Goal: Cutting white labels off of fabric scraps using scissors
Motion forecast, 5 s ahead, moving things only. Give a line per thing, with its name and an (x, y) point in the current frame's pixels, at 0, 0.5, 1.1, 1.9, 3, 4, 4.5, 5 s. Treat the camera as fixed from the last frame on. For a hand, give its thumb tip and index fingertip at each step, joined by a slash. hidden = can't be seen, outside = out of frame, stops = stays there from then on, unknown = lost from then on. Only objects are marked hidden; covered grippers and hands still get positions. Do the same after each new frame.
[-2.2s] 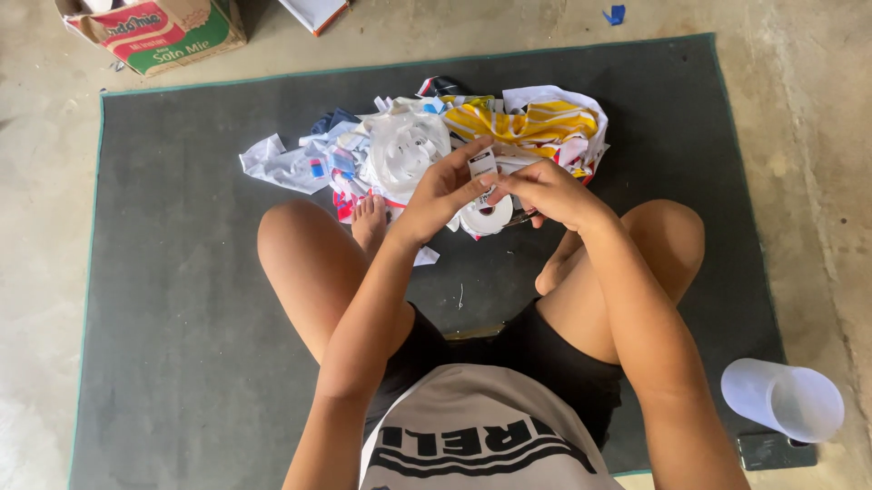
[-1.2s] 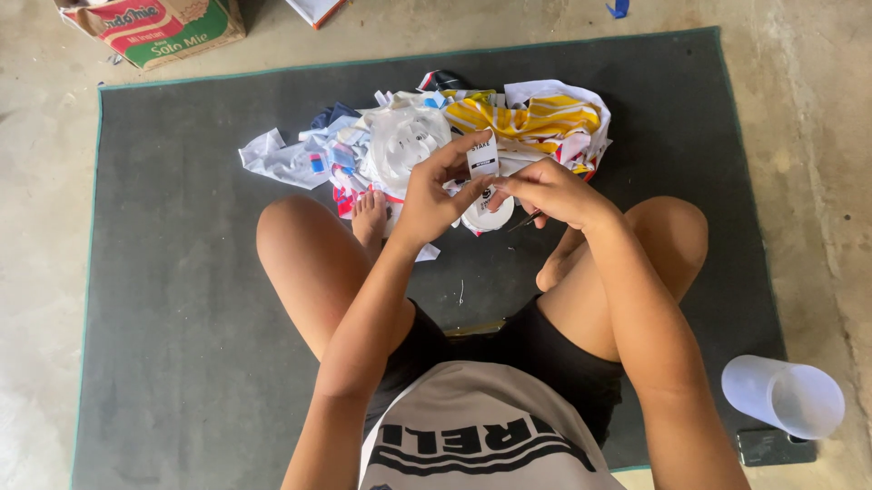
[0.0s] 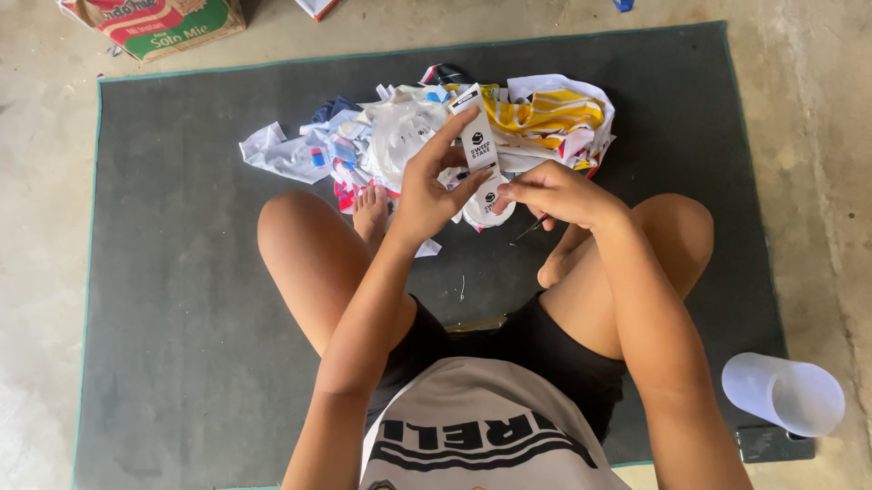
red and green thread snips: (531, 227) (544, 223) (550, 174) (535, 181) (533, 182) stops
white label ribbon on a roll: (480, 152) (478, 150) (492, 164) (504, 178) stops
left hand: (490, 174)/(474, 105) (483, 175)/(468, 103) (497, 195)/(486, 109) (505, 214)/(507, 126) (502, 214)/(502, 120) (504, 216)/(503, 121) (503, 216)/(501, 124) (505, 217)/(504, 129)
right hand: (499, 192)/(501, 211) (512, 188)/(504, 203) (545, 124)/(544, 147) (536, 135)/(536, 159) (535, 139)/(535, 164) stops

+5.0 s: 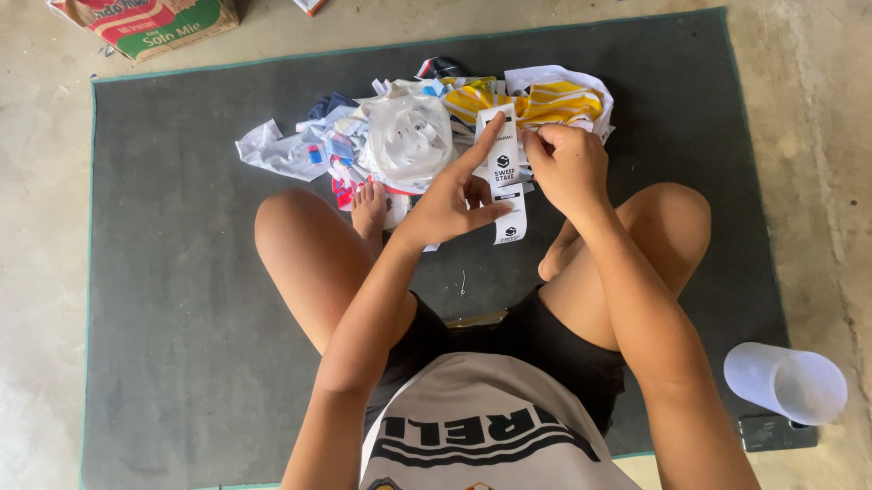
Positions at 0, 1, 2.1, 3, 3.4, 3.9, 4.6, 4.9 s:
red and green thread snips: (527, 178) (525, 177) (525, 176) (520, 181) (521, 181) (541, 168) (563, 161) (563, 160)
white label ribbon on a roll: (503, 169) (501, 162) (500, 159) (504, 155) (504, 153) (496, 140) (521, 136) (519, 138)
cut white label piece: hidden hidden hidden hidden hidden (503, 204) (483, 195) (455, 175)
left hand: (503, 209)/(500, 120) (505, 209)/(500, 113) (505, 206)/(499, 111) (507, 210)/(506, 114) (505, 210)/(505, 118) (500, 204)/(495, 106) (483, 201)/(481, 147) (448, 169)/(447, 150)
right hand: (529, 133)/(535, 160) (526, 132)/(536, 162) (527, 132)/(535, 161) (518, 139)/(532, 166) (518, 138)/(530, 166) (535, 125)/(538, 147) (548, 114)/(531, 118) (552, 112)/(534, 117)

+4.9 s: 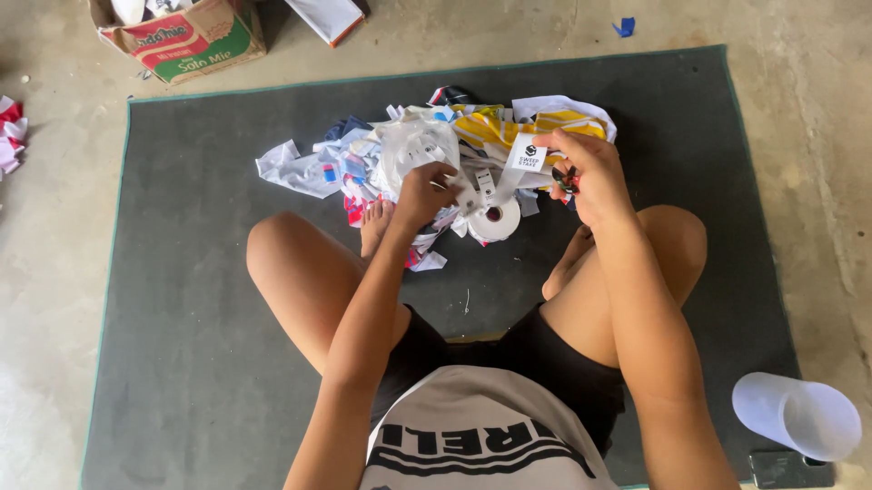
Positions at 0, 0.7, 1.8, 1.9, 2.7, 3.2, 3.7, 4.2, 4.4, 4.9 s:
red and green thread snips: (567, 181) (563, 190) (534, 236) (535, 234) (524, 208) (528, 184) (538, 183) stops
white label ribbon on a roll: (525, 159) (522, 163) (488, 179) (490, 181) (488, 196) (484, 192) (488, 191) (491, 192) (493, 194) (510, 201)
left hand: (457, 187)/(456, 169) (434, 179)/(403, 150) (466, 159)/(492, 136) (483, 171)/(495, 136) (492, 199)/(503, 166) (496, 196)/(502, 146) (496, 198)/(505, 148) (498, 200)/(507, 150) (503, 204)/(507, 149) (521, 214)/(526, 160)
right hand: (556, 135)/(540, 140) (548, 138)/(533, 142) (510, 193)/(499, 192) (512, 192)/(501, 191) (519, 164)/(518, 184) (530, 156)/(531, 187) (560, 128)/(539, 188) (551, 135)/(543, 187) (552, 138)/(552, 184) (542, 141)/(542, 189)

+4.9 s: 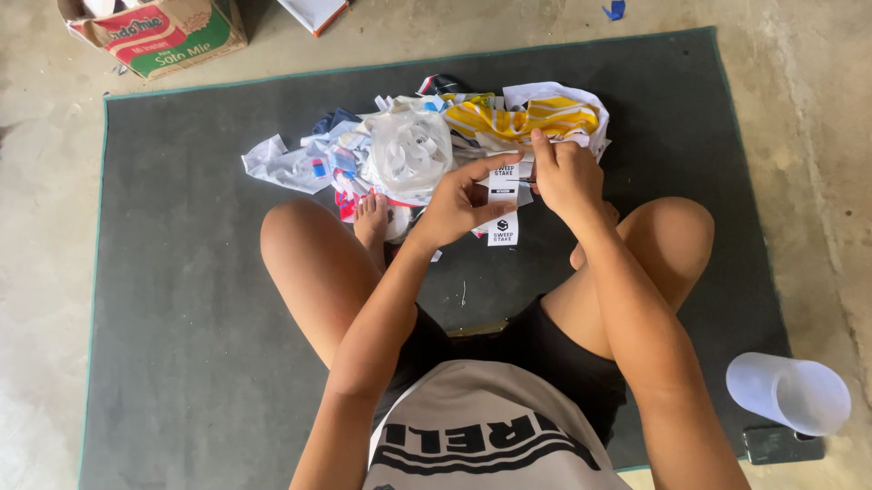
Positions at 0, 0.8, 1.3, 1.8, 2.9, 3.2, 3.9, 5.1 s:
white label ribbon on a roll: (503, 195) (503, 194) (504, 195) (504, 196) (502, 197) (503, 191) (506, 178) (510, 170)

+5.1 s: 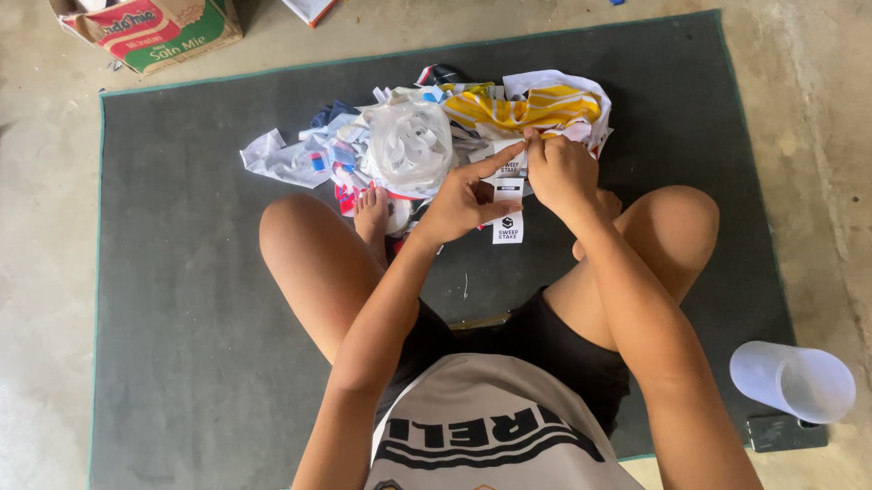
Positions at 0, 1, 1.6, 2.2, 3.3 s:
red and green thread snips: (523, 174) (522, 176) (565, 137) (528, 121) (568, 112)
white label ribbon on a roll: (510, 161) (509, 159) (475, 141) (494, 146) (518, 140)
cut white label piece: (508, 212) (508, 212) (488, 198) (487, 204) hidden
left hand: (518, 209)/(524, 146) (520, 210)/(523, 146) (499, 182)/(481, 119) (494, 199)/(482, 126) (388, 175)/(379, 163)
right hand: (533, 130)/(537, 167) (531, 134)/(535, 164) (615, 80)/(546, 136) (501, 137)/(512, 117) (534, 121)/(539, 112)

